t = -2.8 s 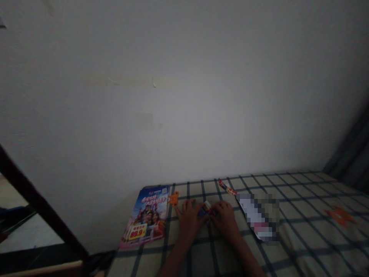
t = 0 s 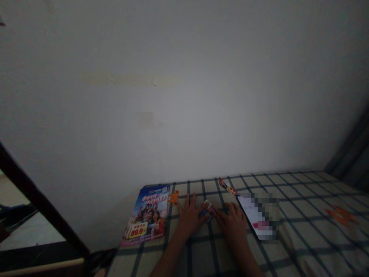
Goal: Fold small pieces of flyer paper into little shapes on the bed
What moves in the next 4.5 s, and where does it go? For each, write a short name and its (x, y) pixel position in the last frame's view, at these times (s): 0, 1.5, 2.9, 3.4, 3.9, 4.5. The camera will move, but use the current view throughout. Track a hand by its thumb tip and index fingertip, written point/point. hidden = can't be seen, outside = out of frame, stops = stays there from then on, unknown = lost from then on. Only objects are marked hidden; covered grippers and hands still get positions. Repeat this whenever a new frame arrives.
left hand: (209, 215)/(207, 202) (209, 215)/(207, 203) (209, 215)/(205, 201) (208, 215)/(202, 205) (200, 211)/(199, 207) (200, 210)/(198, 211)

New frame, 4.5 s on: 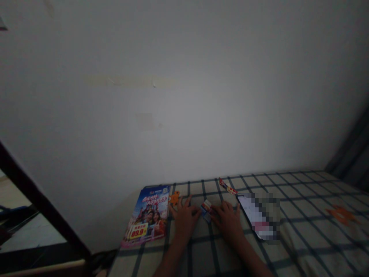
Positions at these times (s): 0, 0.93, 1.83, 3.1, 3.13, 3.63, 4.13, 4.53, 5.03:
left hand: (200, 210)/(199, 212) (203, 211)/(205, 200) (202, 211)/(203, 199) (202, 214)/(201, 207) (202, 214)/(201, 206) (207, 220)/(201, 206) (207, 225)/(203, 205) (203, 220)/(205, 211) (204, 218)/(204, 214)
right hand: (213, 215)/(211, 207) (213, 214)/(208, 204) (213, 214)/(207, 201) (215, 211)/(215, 207) (215, 211)/(215, 207) (216, 215)/(216, 208) (217, 216)/(214, 208) (215, 218)/(210, 212) (215, 216)/(211, 215)

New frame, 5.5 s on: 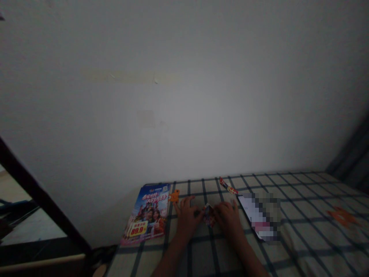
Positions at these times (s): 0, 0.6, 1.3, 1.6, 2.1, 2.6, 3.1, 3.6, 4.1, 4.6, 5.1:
left hand: (203, 211)/(201, 214) (204, 211)/(205, 208) (202, 212)/(205, 209) (203, 212)/(206, 209) (205, 210)/(204, 210) (206, 211)/(205, 207) stops

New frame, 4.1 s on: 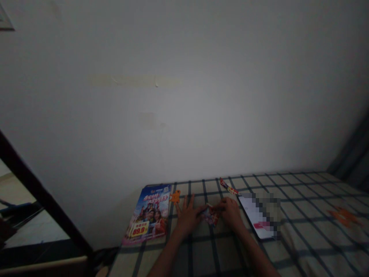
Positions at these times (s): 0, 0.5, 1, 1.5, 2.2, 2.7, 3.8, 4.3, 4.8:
small folded colorful flyer paper: (212, 215) (211, 215) (210, 215) (210, 215) (211, 215) (211, 215) (220, 201) (211, 206) (209, 209)
left hand: (202, 215)/(206, 206) (205, 215)/(205, 206) (210, 213)/(206, 207) (206, 215)/(207, 207) (203, 216)/(205, 205) (203, 216)/(205, 208) (203, 214)/(202, 206) (201, 211)/(202, 205) (206, 212)/(205, 206)
right hand: (219, 211)/(214, 207) (217, 211)/(216, 211) (213, 211)/(216, 209) (215, 211)/(216, 209) (219, 211)/(216, 205) (218, 212)/(215, 208) (225, 207)/(224, 204) (214, 218)/(211, 214) (215, 215)/(210, 212)

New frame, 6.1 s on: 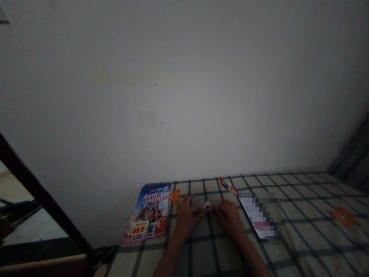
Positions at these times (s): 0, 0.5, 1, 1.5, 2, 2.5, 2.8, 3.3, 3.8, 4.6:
left hand: (203, 215)/(203, 212) (203, 209)/(202, 210) (205, 208)/(205, 204) (205, 209)/(205, 207) (207, 207)/(205, 210) (207, 208)/(205, 206) (207, 209)/(205, 207) (207, 208)/(205, 206) (207, 209)/(204, 209) (208, 209)/(204, 210)

